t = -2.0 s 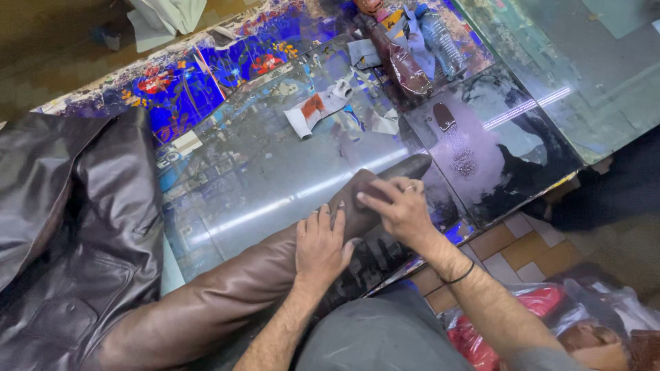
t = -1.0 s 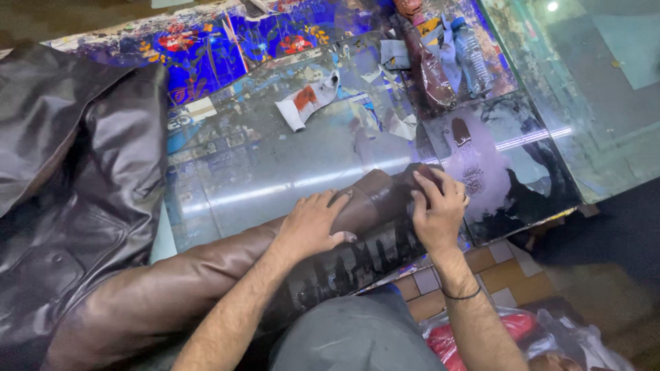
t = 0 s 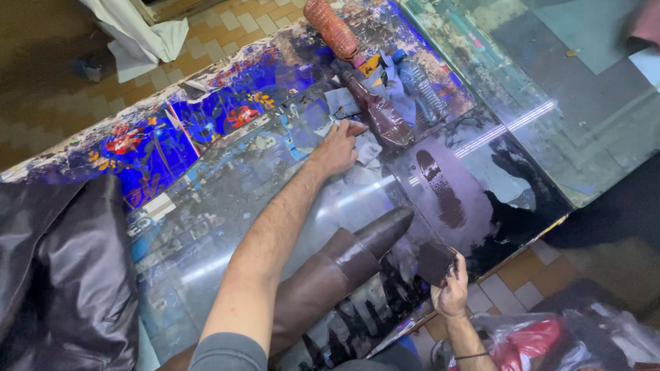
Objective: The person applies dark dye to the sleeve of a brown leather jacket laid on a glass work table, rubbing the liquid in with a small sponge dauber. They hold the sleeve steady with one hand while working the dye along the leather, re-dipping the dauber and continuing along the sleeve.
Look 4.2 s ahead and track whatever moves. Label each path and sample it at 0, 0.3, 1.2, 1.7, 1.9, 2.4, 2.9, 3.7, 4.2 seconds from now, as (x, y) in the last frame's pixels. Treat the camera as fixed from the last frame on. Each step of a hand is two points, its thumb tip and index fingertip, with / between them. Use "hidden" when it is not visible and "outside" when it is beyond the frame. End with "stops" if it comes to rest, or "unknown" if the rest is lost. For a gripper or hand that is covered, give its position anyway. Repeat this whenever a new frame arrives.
brown leather jacket: (98, 294) (98, 294) (98, 294) (98, 294) outside (297, 295) outside outside outside
small dark sponge dauber: (434, 263) (435, 262) (440, 258) (459, 174) (452, 194) (460, 213) (450, 216) (376, 269) (376, 272)
dark tapered sleeve form: (388, 229) (388, 229) (388, 229) (388, 229) (388, 229) (382, 238) (390, 236) (384, 255) hidden
left hand: (354, 148)/(354, 142) (362, 121)/(368, 108) (373, 131)/(377, 110) (296, 244)/(299, 221) (276, 307)/(273, 276) (281, 305)/(272, 267) (274, 327)/(269, 293) outside/(285, 335) (321, 357)/(313, 327)
right hand: (448, 262)/(447, 240) (449, 262)/(446, 241) (458, 257)/(452, 240) (449, 186)/(452, 170) (452, 203)/(451, 189) (463, 223)/(462, 201) (449, 225)/(452, 207) (374, 287)/(363, 274) (380, 286)/(366, 273)

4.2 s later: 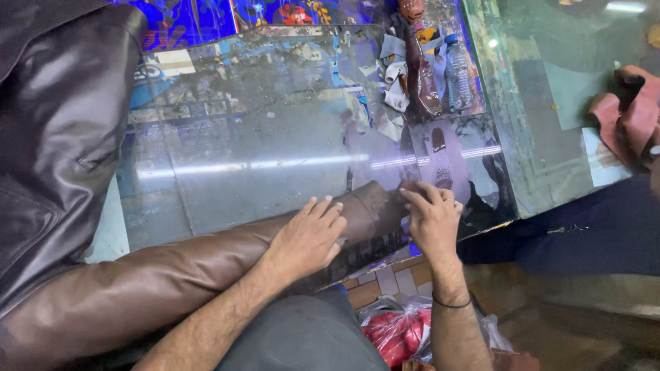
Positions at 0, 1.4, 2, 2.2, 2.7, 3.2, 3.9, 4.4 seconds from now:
brown leather jacket: (82, 206) (98, 180) (83, 194) (65, 203) (66, 204) (78, 194) (75, 205) (80, 204)
small dark sponge dauber: (408, 194) (381, 213) (359, 208) (368, 223) (366, 220) (371, 219) (361, 216) (374, 219)
left hand: (341, 248)/(341, 221) (338, 280)/(351, 243) (340, 277)/(339, 240) (340, 275)/(340, 241) (339, 276)/(340, 241) (332, 275)/(329, 237) stops
right hand: (405, 207)/(400, 192) (387, 224)/(378, 221) (367, 214)/(351, 212) (387, 232)/(368, 231) (379, 230)/(363, 227) (383, 231)/(363, 222) (377, 226)/(361, 220) (382, 234)/(370, 226)

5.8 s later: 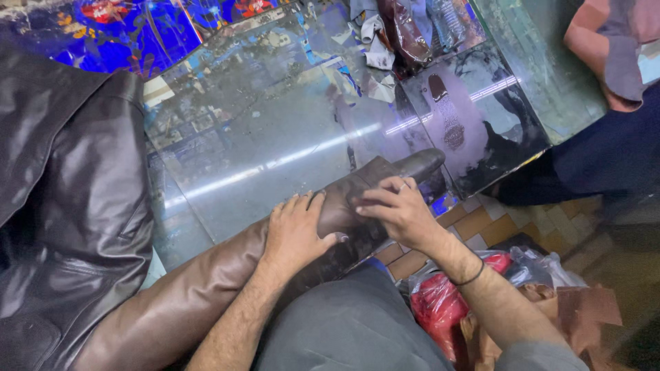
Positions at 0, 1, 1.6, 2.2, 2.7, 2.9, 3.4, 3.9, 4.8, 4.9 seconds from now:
brown leather jacket: (113, 232) (110, 226) (108, 236) (117, 235) (127, 231) (128, 235) (136, 245) (159, 210) (169, 242) (166, 252)
small dark sponge dauber: (367, 201) (412, 202) (396, 165) (406, 161) (407, 192) (431, 174) (424, 162) (473, 106) (465, 132) (465, 125)
dark tapered sleeve form: (420, 164) (417, 158) hidden hidden (425, 161) (428, 157) (417, 174) (427, 156) (416, 132) (416, 134)
left hand: (339, 238)/(319, 193) (337, 234)/(319, 189) (346, 254)/(332, 207) (346, 253)/(333, 207) (346, 253)/(338, 213) (345, 254)/(342, 218) (346, 245)/(348, 232) (352, 238)/(339, 207) (322, 188)/(314, 163) (321, 192)/(323, 171)
right hand: (380, 213)/(363, 210) (406, 211)/(397, 204) (399, 182)/(380, 174) (415, 179)/(399, 169) (422, 199)/(407, 188) (426, 192)/(416, 180) (428, 176)/(414, 167) (468, 119)/(472, 101) (467, 136)/(462, 127) (466, 136)/(461, 120)

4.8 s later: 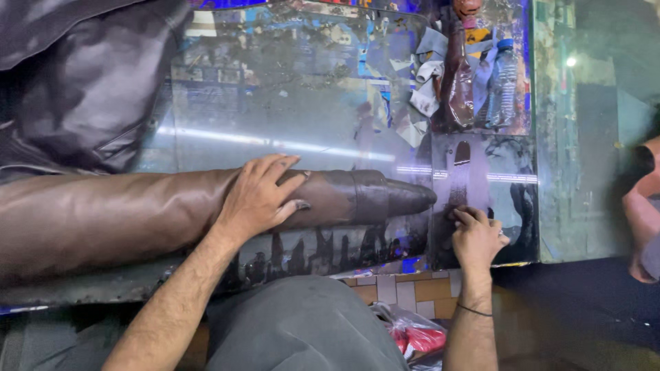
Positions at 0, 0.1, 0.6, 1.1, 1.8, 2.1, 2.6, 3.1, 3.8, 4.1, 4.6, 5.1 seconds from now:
brown leather jacket: (113, 185) (106, 193) (84, 179) (68, 165) (55, 166) (50, 151) (36, 148) (54, 153) (71, 157) (69, 159) (63, 155) (62, 154)
small dark sponge dauber: (460, 215) (463, 210) (466, 220) (345, 166) (354, 197) (349, 181) (333, 183) (350, 214) (358, 193) (352, 193) (331, 179) (354, 192)
dark tapered sleeve form: (410, 198) (409, 200) (403, 193) (406, 188) (391, 187) (399, 189) (399, 192) (400, 193) (390, 177) stops
left hand: (296, 204)/(301, 177) (293, 207)/(306, 189) (301, 209)/(299, 164) (296, 208)/(295, 152) (297, 210)/(295, 159) (293, 215)/(286, 160) (292, 212)/(285, 157) (288, 212)/(301, 185) (276, 215)/(290, 145) stops
right hand: (460, 221)/(460, 209) (459, 219)/(462, 203) (457, 219)/(472, 209) (355, 178)/(340, 169) (358, 216)/(347, 205) (352, 196)/(338, 181) (341, 202)/(327, 187) (349, 223)/(340, 212) (356, 211)/(347, 196) (348, 207)/(344, 194) (332, 195)/(325, 184) (356, 208)/(346, 197)

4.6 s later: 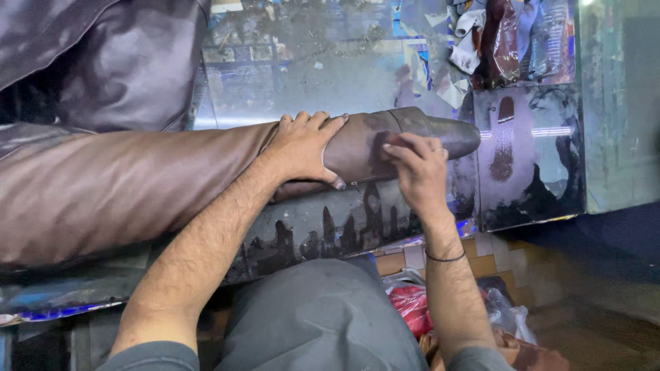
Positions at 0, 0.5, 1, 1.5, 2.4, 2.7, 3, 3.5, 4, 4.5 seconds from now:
brown leather jacket: (129, 149) (127, 148) (128, 148) (140, 149) (137, 147) (138, 147) (136, 153) (134, 148) (145, 139) (154, 163)
small dark sponge dauber: (390, 146) (413, 157) (411, 153) (438, 163) (422, 162) (400, 168) (413, 157) (448, 116) (455, 132) (439, 173)
dark tapered sleeve form: (455, 137) (454, 138) (456, 133) (456, 139) (457, 142) (455, 146) (461, 148) (458, 155) (455, 162) hidden
left hand: (336, 192)/(341, 118) (336, 192)/(341, 118) (336, 191)/(341, 118) (336, 192)/(341, 119) (335, 192)/(341, 120) (336, 196)/(342, 124) (339, 205)/(346, 138) (342, 211)/(351, 152) (345, 220)/(358, 178) (353, 243)/(363, 235)
right hand: (391, 163)/(384, 152) (416, 173)/(406, 163) (427, 169)/(407, 161) (424, 175)/(418, 164) (412, 173)/(411, 162) (402, 176)/(399, 162) (424, 166)/(423, 151) (438, 135)/(436, 121) (446, 144)/(440, 129) (451, 181)/(441, 166)

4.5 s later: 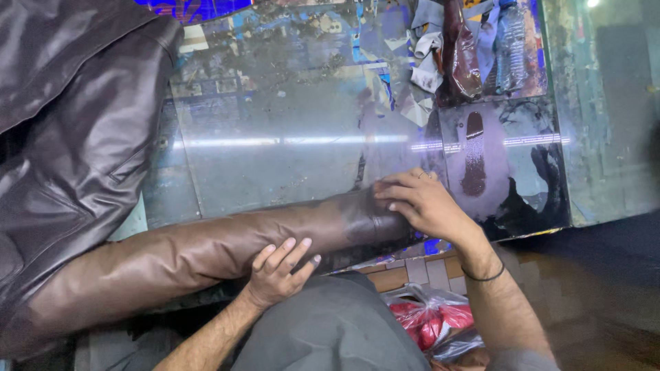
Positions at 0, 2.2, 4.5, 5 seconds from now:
brown leather jacket: (103, 196) (80, 168) hidden hidden
small dark sponge dauber: (385, 194) hidden (482, 172) (486, 181)
left hand: (308, 264)/(316, 256) outside unknown

